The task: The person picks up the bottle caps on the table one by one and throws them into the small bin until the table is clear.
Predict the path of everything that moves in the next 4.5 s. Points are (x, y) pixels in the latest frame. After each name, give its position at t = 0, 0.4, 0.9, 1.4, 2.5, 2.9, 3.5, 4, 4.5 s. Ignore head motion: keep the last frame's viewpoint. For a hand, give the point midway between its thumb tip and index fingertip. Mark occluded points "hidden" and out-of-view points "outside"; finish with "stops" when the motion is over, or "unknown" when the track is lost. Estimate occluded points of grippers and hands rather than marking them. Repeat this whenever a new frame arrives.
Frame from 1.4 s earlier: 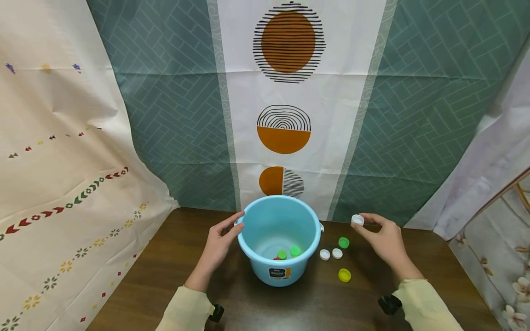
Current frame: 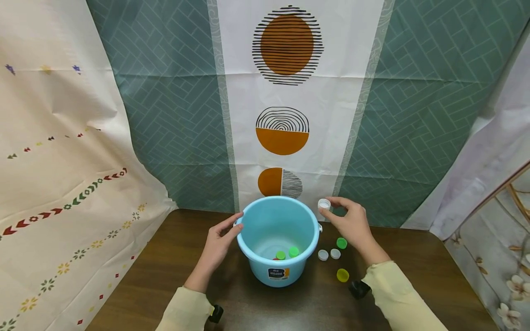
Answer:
white bottle cap: (324, 204) (306, 203) (288, 206) (273, 213) (263, 228) (262, 231) hidden hidden hidden
right hand: (321, 205) (304, 204) (284, 207) (269, 215) (258, 231) (257, 234) (264, 227) (314, 214) (344, 242)

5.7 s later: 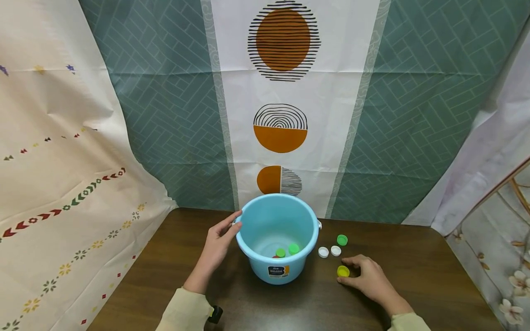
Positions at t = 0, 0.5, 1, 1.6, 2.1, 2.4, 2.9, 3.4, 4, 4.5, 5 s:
yellow bottle cap: (343, 271) (343, 271) (343, 270) (345, 263) (344, 255) (344, 249) (345, 238) (341, 226) (329, 216) (319, 209) (299, 208)
right hand: (337, 271) (337, 272) (338, 273) (339, 265) (340, 257) (340, 251) (341, 239) (338, 227) (326, 217) (314, 210) (295, 207)

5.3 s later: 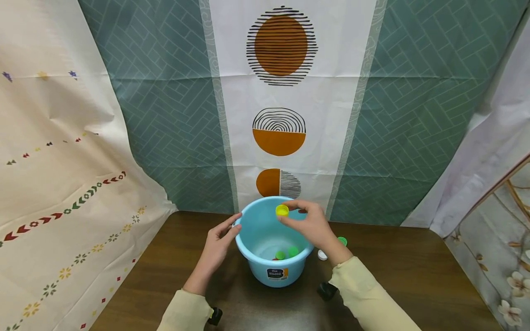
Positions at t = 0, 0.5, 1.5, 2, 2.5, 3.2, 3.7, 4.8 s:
yellow bottle cap: (282, 211) (268, 212) (261, 250) stops
right hand: (279, 212) (264, 214) (260, 212) (276, 205) (326, 204) (346, 229) (344, 240) (337, 244)

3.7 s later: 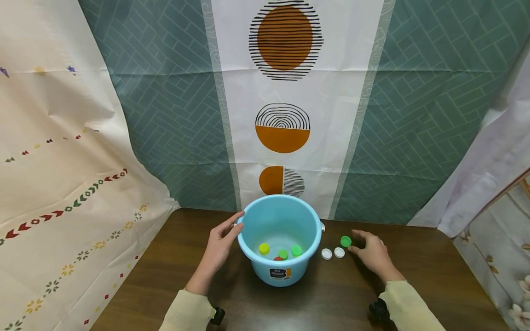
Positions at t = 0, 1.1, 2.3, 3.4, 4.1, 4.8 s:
green bottle cap: (345, 241) (345, 241) (354, 235) (342, 219) (330, 211) (315, 205)
right hand: (349, 239) (341, 243) (351, 236) (340, 219) (327, 210) (311, 205)

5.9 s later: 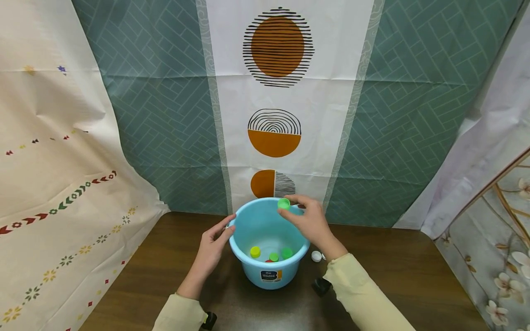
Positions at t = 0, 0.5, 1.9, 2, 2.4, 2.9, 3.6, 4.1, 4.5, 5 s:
green bottle cap: (283, 204) (274, 203) (261, 259) hidden hidden hidden hidden hidden hidden hidden
right hand: (279, 204) (270, 204) (263, 204) (264, 203) (285, 198) (321, 209) (332, 235) (328, 251) (324, 253) (323, 256)

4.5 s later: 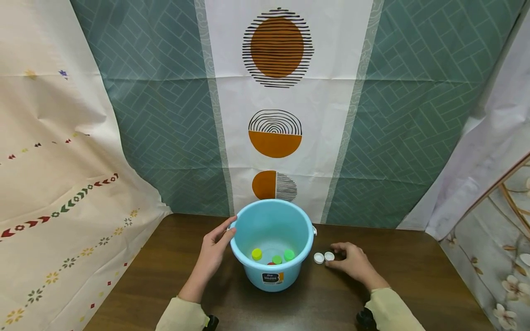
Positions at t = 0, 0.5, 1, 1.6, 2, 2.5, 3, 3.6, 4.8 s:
white bottle cap: (330, 257) (329, 256) (329, 257) (336, 252) (340, 243) (339, 230) (332, 218) (323, 211) (288, 204)
right hand: (326, 254) (325, 256) (324, 259) (332, 255) (336, 245) (335, 231) (328, 219) (319, 211) (285, 205)

